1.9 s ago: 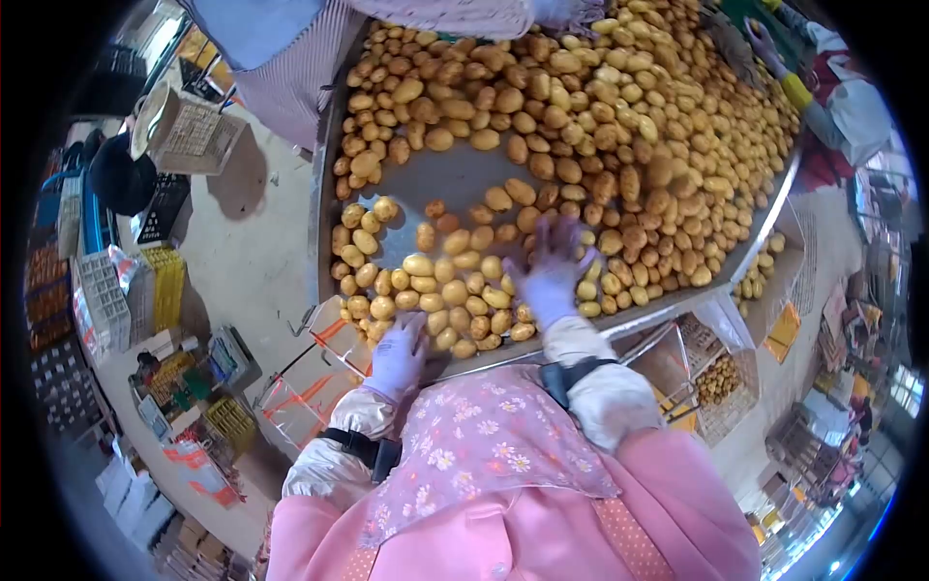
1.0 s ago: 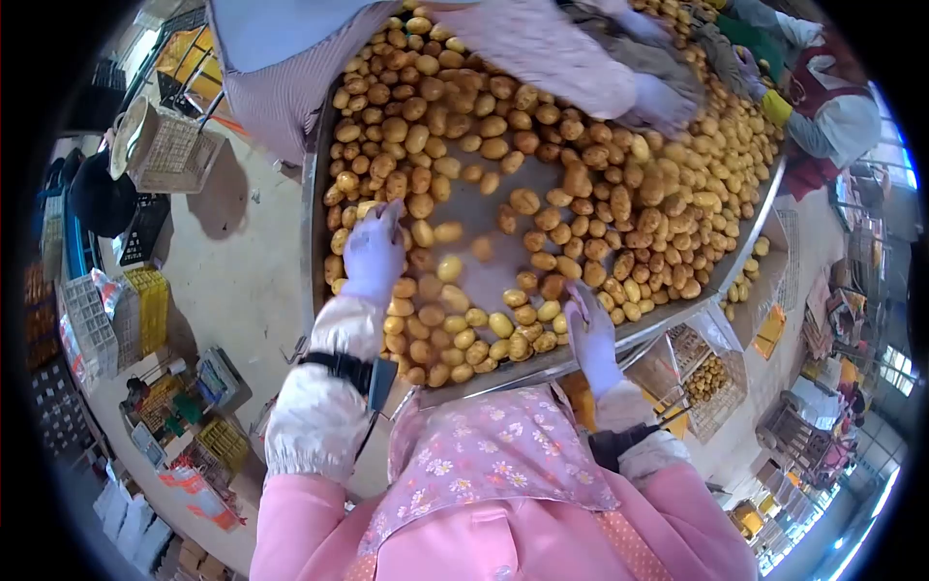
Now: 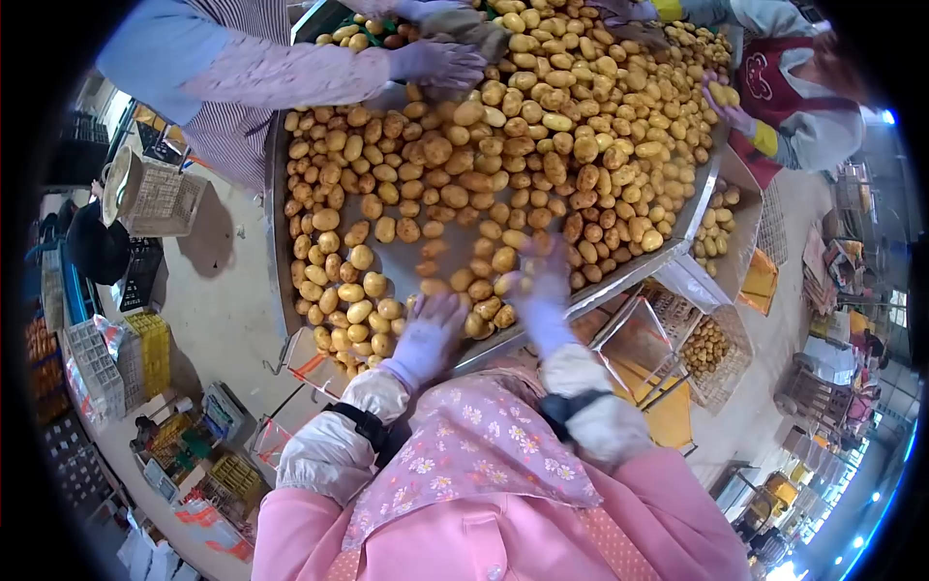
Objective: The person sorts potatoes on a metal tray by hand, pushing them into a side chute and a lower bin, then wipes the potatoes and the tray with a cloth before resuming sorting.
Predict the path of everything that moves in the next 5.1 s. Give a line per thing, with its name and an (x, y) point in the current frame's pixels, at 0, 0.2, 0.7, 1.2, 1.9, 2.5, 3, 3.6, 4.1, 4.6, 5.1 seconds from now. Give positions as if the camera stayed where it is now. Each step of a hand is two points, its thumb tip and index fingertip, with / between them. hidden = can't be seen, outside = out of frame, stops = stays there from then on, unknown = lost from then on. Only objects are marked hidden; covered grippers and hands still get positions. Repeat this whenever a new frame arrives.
batch of yellow potatoes: (443, 276) (413, 290) (389, 281) (412, 272) (443, 264) (482, 273) (505, 260) (449, 263) (392, 246) (402, 282) (400, 278)
left hand: (451, 338)/(464, 310) (383, 346)/(396, 322) (314, 250)/(312, 229) (422, 342)/(425, 310) (404, 282)/(407, 268) (446, 306)/(451, 277) (529, 335)/(537, 299) (430, 343)/(431, 322) (347, 265)/(338, 240) (412, 356)/(413, 322) (378, 350)/(380, 326)
right hand: (512, 275)/(528, 243) (449, 327)/(436, 305) (503, 245)/(511, 236) (434, 330)/(422, 300) (493, 271)/(499, 232) (580, 278)/(572, 293) (531, 317)/(524, 300) (492, 261)/(493, 229) (459, 174)/(461, 153) (704, 322)/(727, 310) (446, 264)/(440, 251)

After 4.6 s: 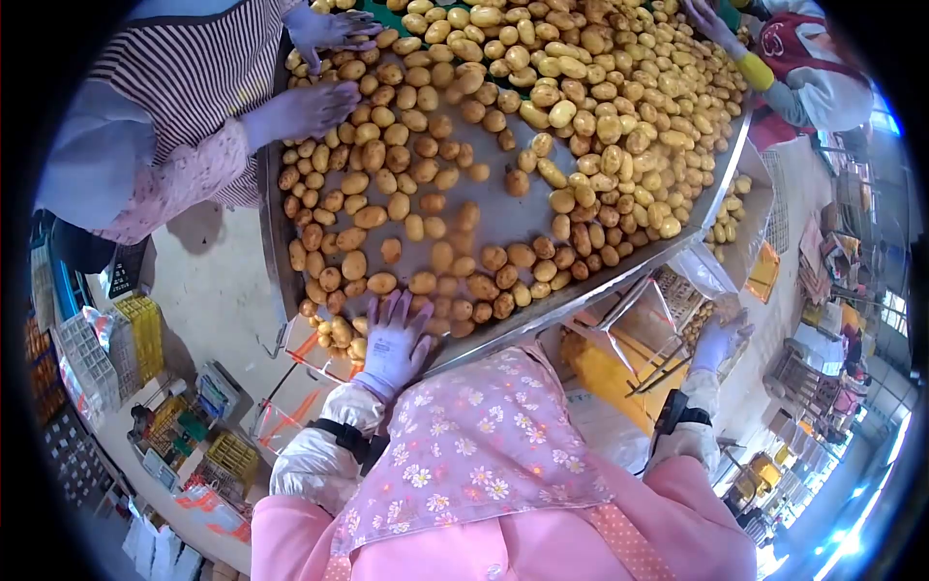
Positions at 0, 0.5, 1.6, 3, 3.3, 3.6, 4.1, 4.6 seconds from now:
batch of yellow potatoes: (414, 261) (412, 258) (435, 263) (413, 250) (439, 254) (465, 259) (397, 200) (436, 236)
left hand: (425, 341)/(426, 305) (389, 334)/(390, 309) (419, 335)/(424, 311) (454, 297)/(445, 273) (437, 276)/(435, 248) (480, 325)/(487, 291) (352, 272)/(348, 243) (432, 299)/(443, 265)
right hand: (714, 311)/(738, 303) (462, 243)/(454, 228) (496, 260)/(508, 218) (472, 285)/(466, 272) (607, 319)/(608, 303) (581, 249)/(591, 216) (448, 139)/(464, 100) (435, 161)/(430, 142)

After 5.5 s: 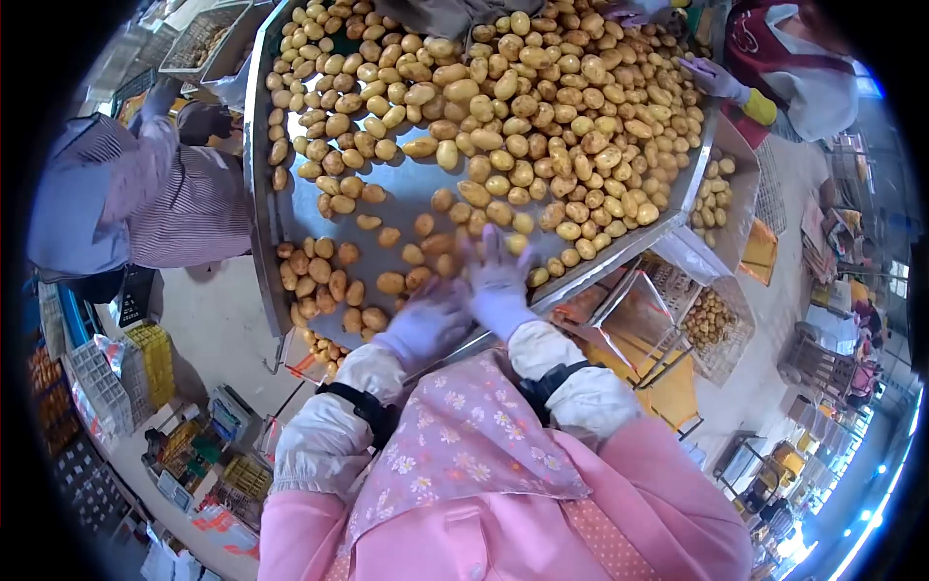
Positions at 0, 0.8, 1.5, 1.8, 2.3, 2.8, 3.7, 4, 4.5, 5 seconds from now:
batch of yellow potatoes: (436, 254) (381, 259) (378, 264) (368, 238) (404, 272) (432, 262) (399, 243) (404, 227) (393, 299) (460, 286)
left hand: (459, 335)/(471, 316) (335, 306)/(334, 280) (371, 342)/(376, 321) (314, 214)/(305, 191) (388, 340)/(391, 311) (417, 283)/(428, 260) (352, 270)/(349, 244) (375, 248)/(365, 217) (359, 365)/(367, 338) (359, 426)/(352, 415)
right hand: (459, 278)/(467, 241) (458, 218)/(466, 209) (448, 259)/(449, 258) (363, 155)/(367, 125) (499, 205)/(507, 169) (509, 282)/(496, 262) (454, 246)/(449, 215) (483, 213)/(475, 179) (491, 288)/(473, 262) (526, 243)/(539, 201)

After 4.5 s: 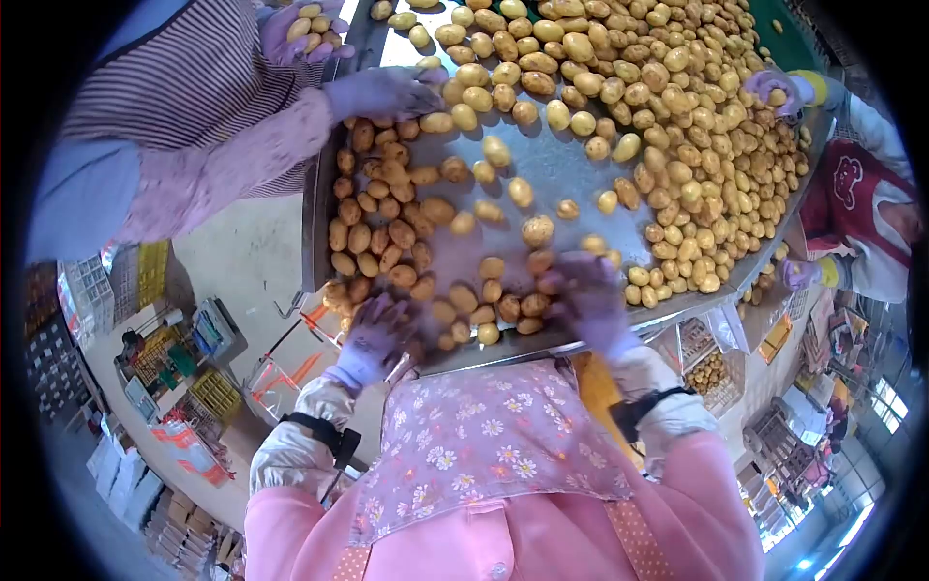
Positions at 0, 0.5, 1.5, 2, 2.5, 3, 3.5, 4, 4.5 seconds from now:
wire stand with orange-striped mesh bag: (293, 370) (293, 370) (293, 370) (306, 385) (319, 394) (353, 391) (367, 327) (375, 314) (355, 318)
batch of yellow potatoes: (457, 290) (521, 290) (429, 226) stops
left hand: (398, 346)/(415, 321) (371, 398)/(366, 384) (354, 430)/(361, 424) (342, 421)/(337, 419) (354, 426)/(357, 419) (414, 393)/(410, 383) (437, 354)/(429, 349) (441, 357)/(431, 348) (372, 357)/(383, 349)
right hand: (557, 308)/(550, 278) (604, 276)/(631, 241) (567, 350)/(580, 320) (518, 427)/(521, 405) (441, 399)/(424, 374) (483, 373)/(458, 346) stops

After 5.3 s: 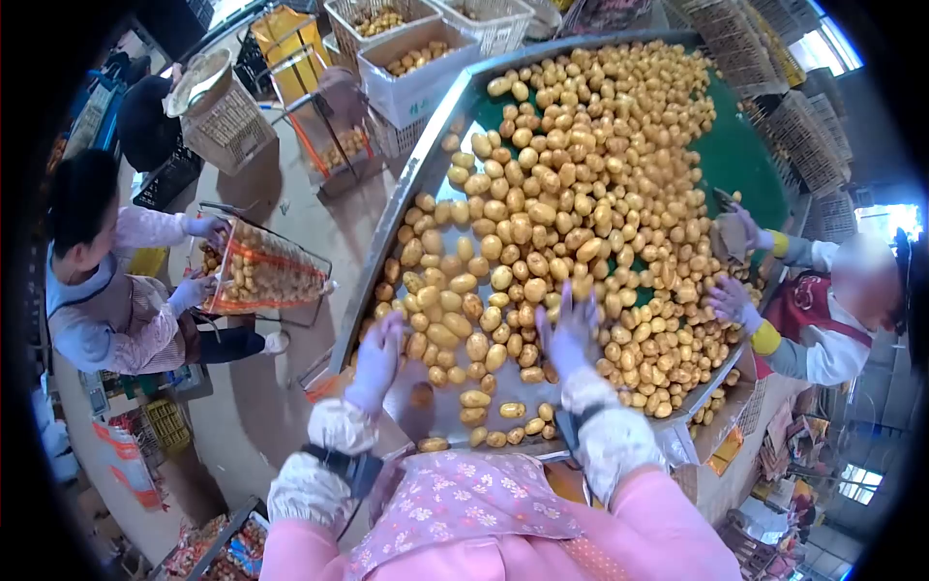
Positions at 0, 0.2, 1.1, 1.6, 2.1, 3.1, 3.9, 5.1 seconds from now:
batch of yellow potatoes: (464, 320) (475, 299) (481, 325) (474, 368) (492, 373) (480, 311) (467, 368) (465, 360)
left hand: (396, 324)/(400, 313) (431, 269)/(421, 246) (422, 292)/(419, 264) (423, 320)/(423, 319) (477, 393)/(484, 376) (477, 286)/(492, 257) (534, 426)/(541, 413) (439, 360)/(442, 348)
right hand: (535, 314)/(566, 281) (512, 242)/(547, 215) (537, 255)/(558, 233) (555, 412)/(563, 389) (598, 395)/(600, 389) (506, 228)/(504, 200) (540, 414)/(541, 398) (500, 412)/(494, 392)

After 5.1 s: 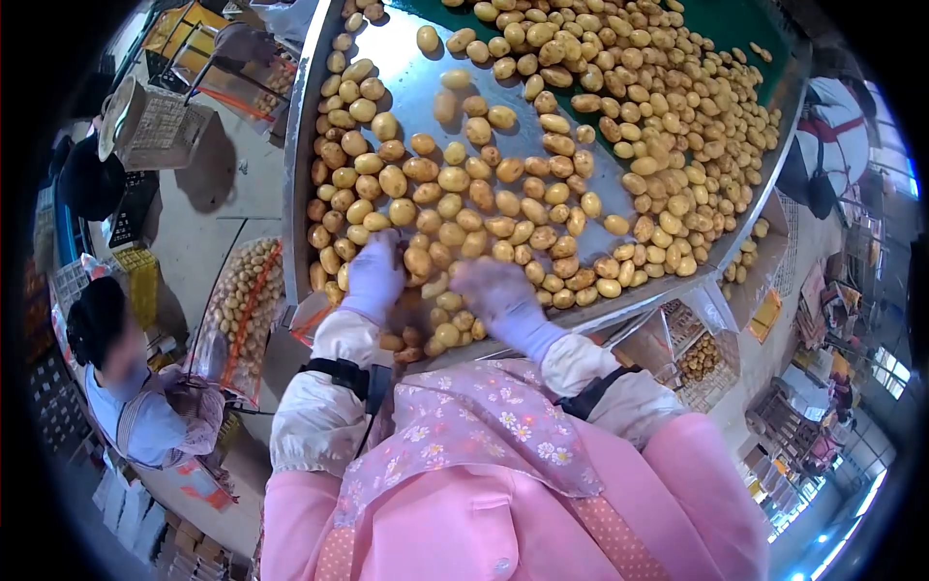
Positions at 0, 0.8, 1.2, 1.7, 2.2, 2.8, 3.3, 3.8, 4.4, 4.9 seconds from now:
brown cloth: (239, 46) (239, 46) (239, 46) (239, 46) (239, 46) (242, 40) (162, 45) hidden (208, 387) (468, 219)
batch of yellow potatoes: (443, 247) (457, 245) (463, 245) (403, 207) (414, 220) stops
left hand: (394, 255)/(394, 239) (364, 310)/(355, 290) (410, 334)/(426, 310) (328, 212)/(327, 188) (243, 109)/(236, 101) (226, 48)/(232, 44) (134, 50)/(136, 43) unknown
right hand: (476, 297)/(464, 274) (549, 293)/(549, 271) (544, 320)/(544, 295) (407, 199)/(404, 149) (367, 75)/(364, 52) (362, 79)/(359, 56) (362, 78)/(357, 55) (322, 96)/(327, 46) (423, 154)/(388, 147) (583, 361)/(587, 332)

